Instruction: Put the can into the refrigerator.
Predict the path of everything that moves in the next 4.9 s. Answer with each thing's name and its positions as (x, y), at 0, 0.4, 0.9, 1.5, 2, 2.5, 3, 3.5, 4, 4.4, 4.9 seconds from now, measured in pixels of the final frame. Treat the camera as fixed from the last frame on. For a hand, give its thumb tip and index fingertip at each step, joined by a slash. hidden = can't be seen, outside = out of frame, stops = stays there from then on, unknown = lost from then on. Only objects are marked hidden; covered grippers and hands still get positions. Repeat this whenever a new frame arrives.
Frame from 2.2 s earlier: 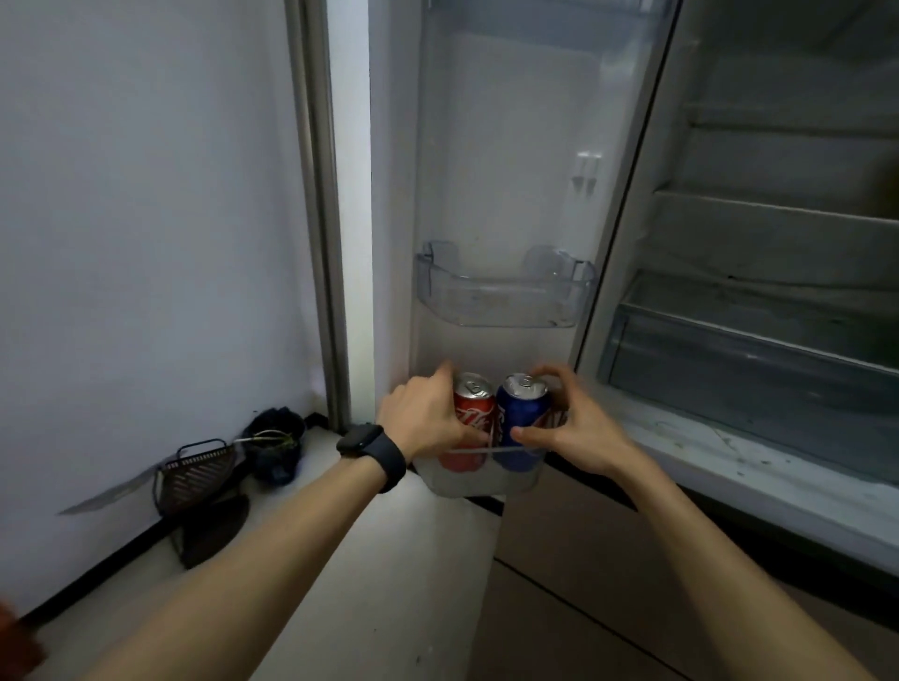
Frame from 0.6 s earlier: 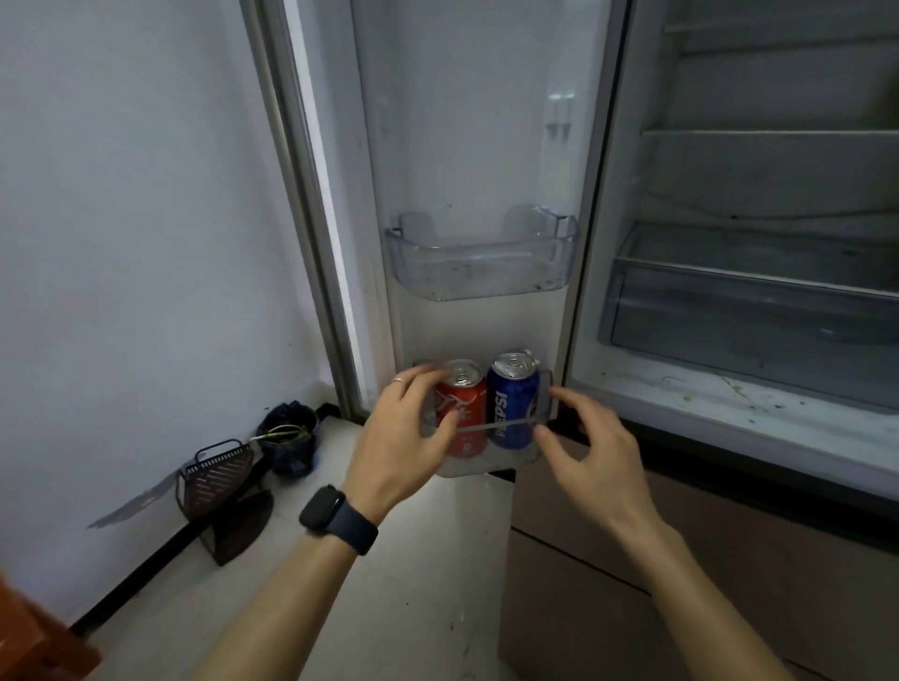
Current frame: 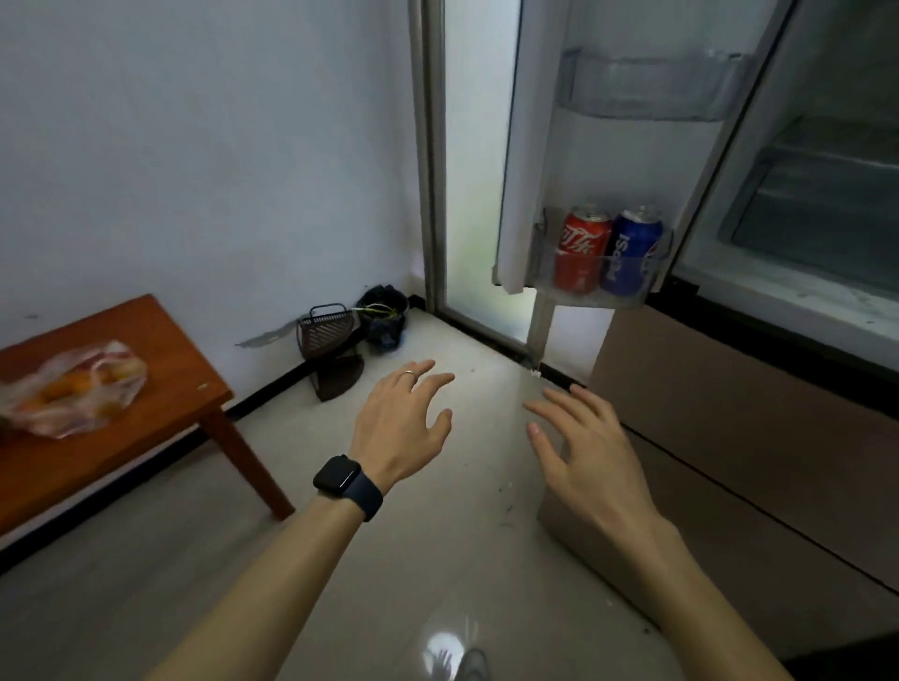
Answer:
left hand: (449, 410)/(448, 373) (58, 601)/(50, 545) outside outside outside outside outside outside outside outside outside
right hand: (532, 424)/(527, 401) (191, 553)/(191, 515) outside outside outside outside outside outside outside outside outside

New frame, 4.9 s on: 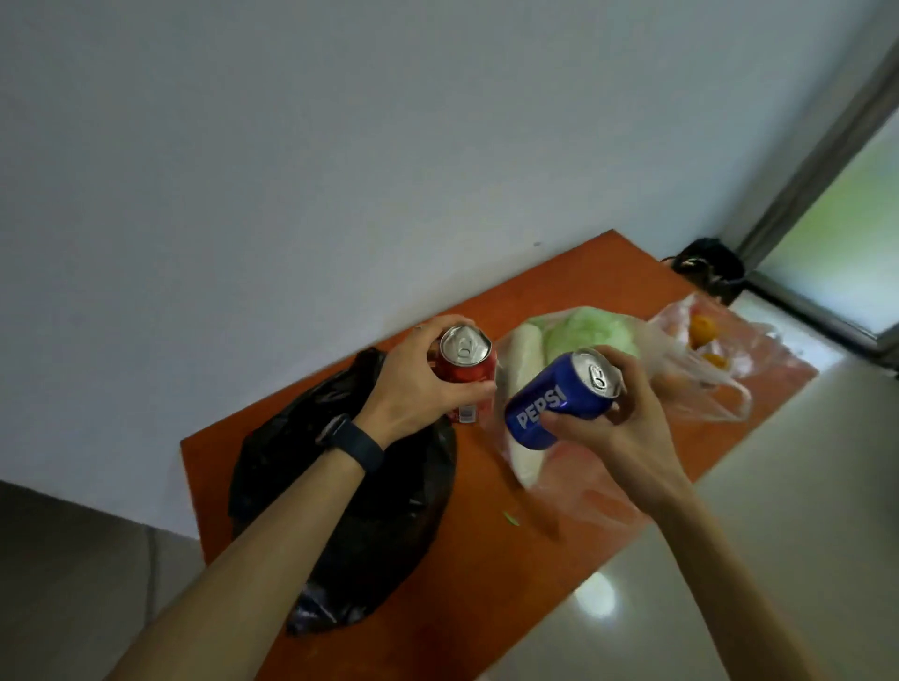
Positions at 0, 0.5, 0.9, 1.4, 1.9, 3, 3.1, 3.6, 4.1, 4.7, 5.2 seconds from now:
red Coca-Cola can: (462, 369) outside outside hidden hidden hidden outside outside outside outside hidden
blue Pepsi can: (560, 399) outside hidden hidden hidden hidden hidden hidden hidden hidden hidden
left hand: (494, 390)/(474, 328) outside unknown
right hand: (546, 425)/(580, 356) outside unknown

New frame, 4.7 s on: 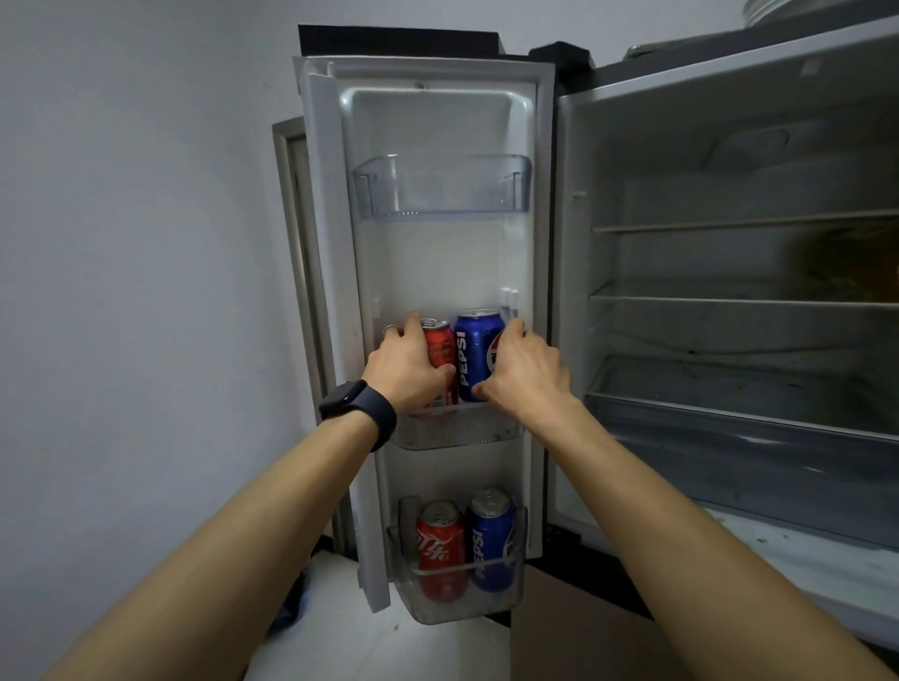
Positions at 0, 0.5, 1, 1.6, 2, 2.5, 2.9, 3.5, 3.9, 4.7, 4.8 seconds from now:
red Coca-Cola can: (437, 362) (440, 363) (416, 372) stops
blue Pepsi can: (480, 355) (474, 357) (465, 369) stops
left hand: (455, 362)/(420, 310) (444, 373)/(436, 316) (324, 589)/(319, 519) unknown
right hand: (473, 386)/(512, 335) (483, 376)/(494, 360) (448, 633)/(443, 596) unknown

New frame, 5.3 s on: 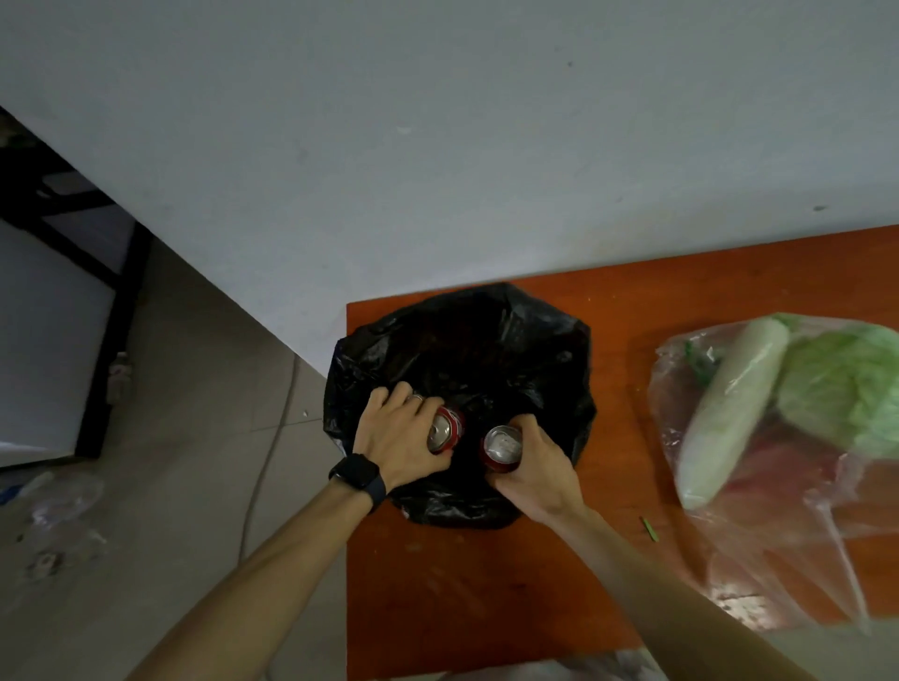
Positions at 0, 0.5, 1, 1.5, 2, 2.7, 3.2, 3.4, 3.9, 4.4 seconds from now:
red Coca-Cola can: (440, 430) (477, 445) (496, 433) outside hidden hidden hidden hidden hidden hidden
red Coca-Cola can: (501, 449) (526, 444) (563, 442) outside hidden hidden hidden hidden hidden hidden
left hand: (452, 455)/(431, 411) (491, 475)/(478, 410) (514, 466)/(506, 407) outside unknown
right hand: (491, 475)/(508, 431) (510, 472)/(532, 413) (535, 469)/(563, 411) outside unknown

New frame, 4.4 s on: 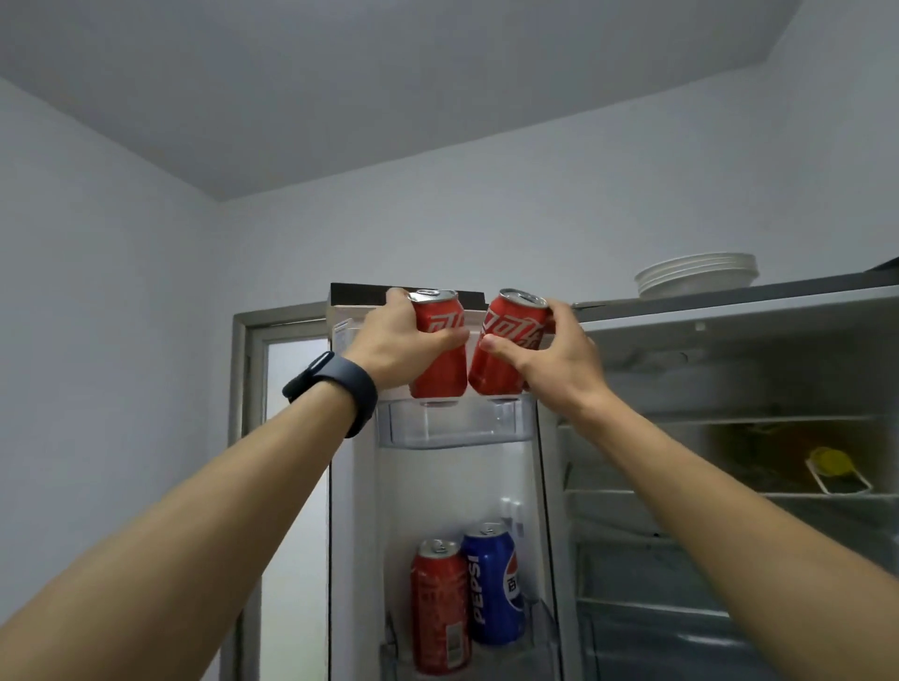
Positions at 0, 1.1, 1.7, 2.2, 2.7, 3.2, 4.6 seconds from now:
red Coca-Cola can: (437, 344) (459, 381) (455, 380) (453, 385) (448, 383) (445, 384) (462, 467)
red Coca-Cola can: (510, 343) (505, 381) (500, 380) (510, 384) (486, 381) (493, 383) (560, 463)
left hand: (466, 328)/(421, 309) (464, 390)/(435, 344) (457, 399)/(429, 339) (454, 386)/(423, 333) (446, 383)/(430, 329) (450, 385)/(434, 329) outside
right hand: (485, 337)/(523, 306) (478, 388)/(494, 349) (476, 377)/(489, 341) (471, 367)/(511, 339) (459, 377)/(486, 334) (484, 369)/(496, 354) outside

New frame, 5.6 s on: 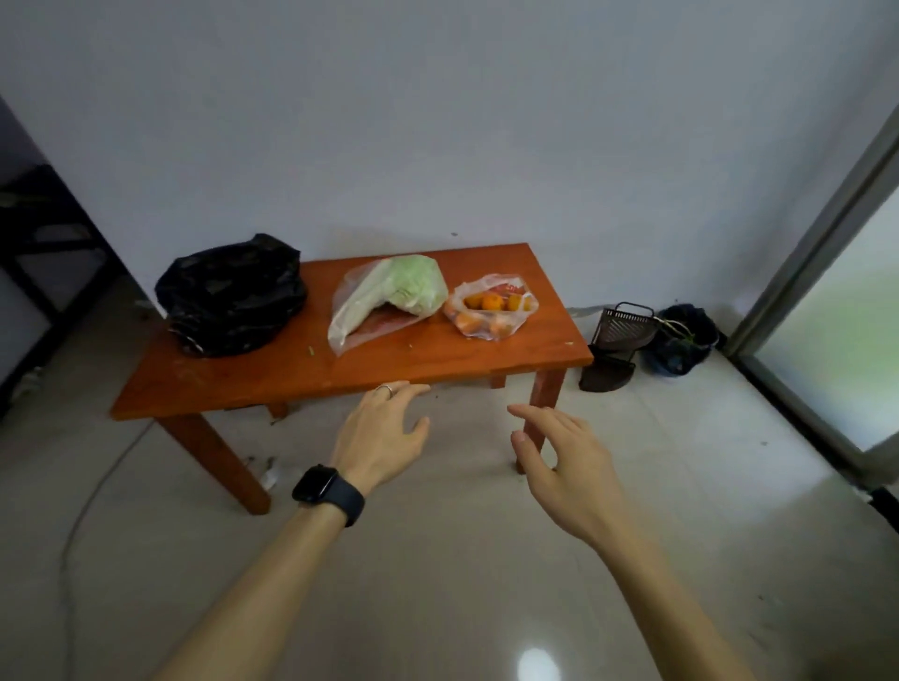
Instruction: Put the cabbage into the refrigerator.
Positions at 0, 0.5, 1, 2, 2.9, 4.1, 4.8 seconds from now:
clear plastic vegetable bag: (384, 302) (384, 302) (384, 302) (397, 296) (399, 282) (399, 293) (397, 269)
green cabbage: (414, 284) (414, 284) (414, 284) (414, 284) (414, 284) (414, 284) (427, 259)
left hand: (428, 417)/(425, 382) (369, 351)/(371, 332) (395, 300)/(407, 280) (401, 264)/(418, 243) (425, 242)/(424, 245) (428, 249)/(424, 255) (431, 241)/(432, 245)
right hand: (518, 433)/(509, 406) (417, 357)/(415, 343) (405, 286)/(406, 276) (445, 251)/(441, 254) (452, 254)/(450, 261) (453, 273)/(451, 278) (446, 238)/(439, 268)

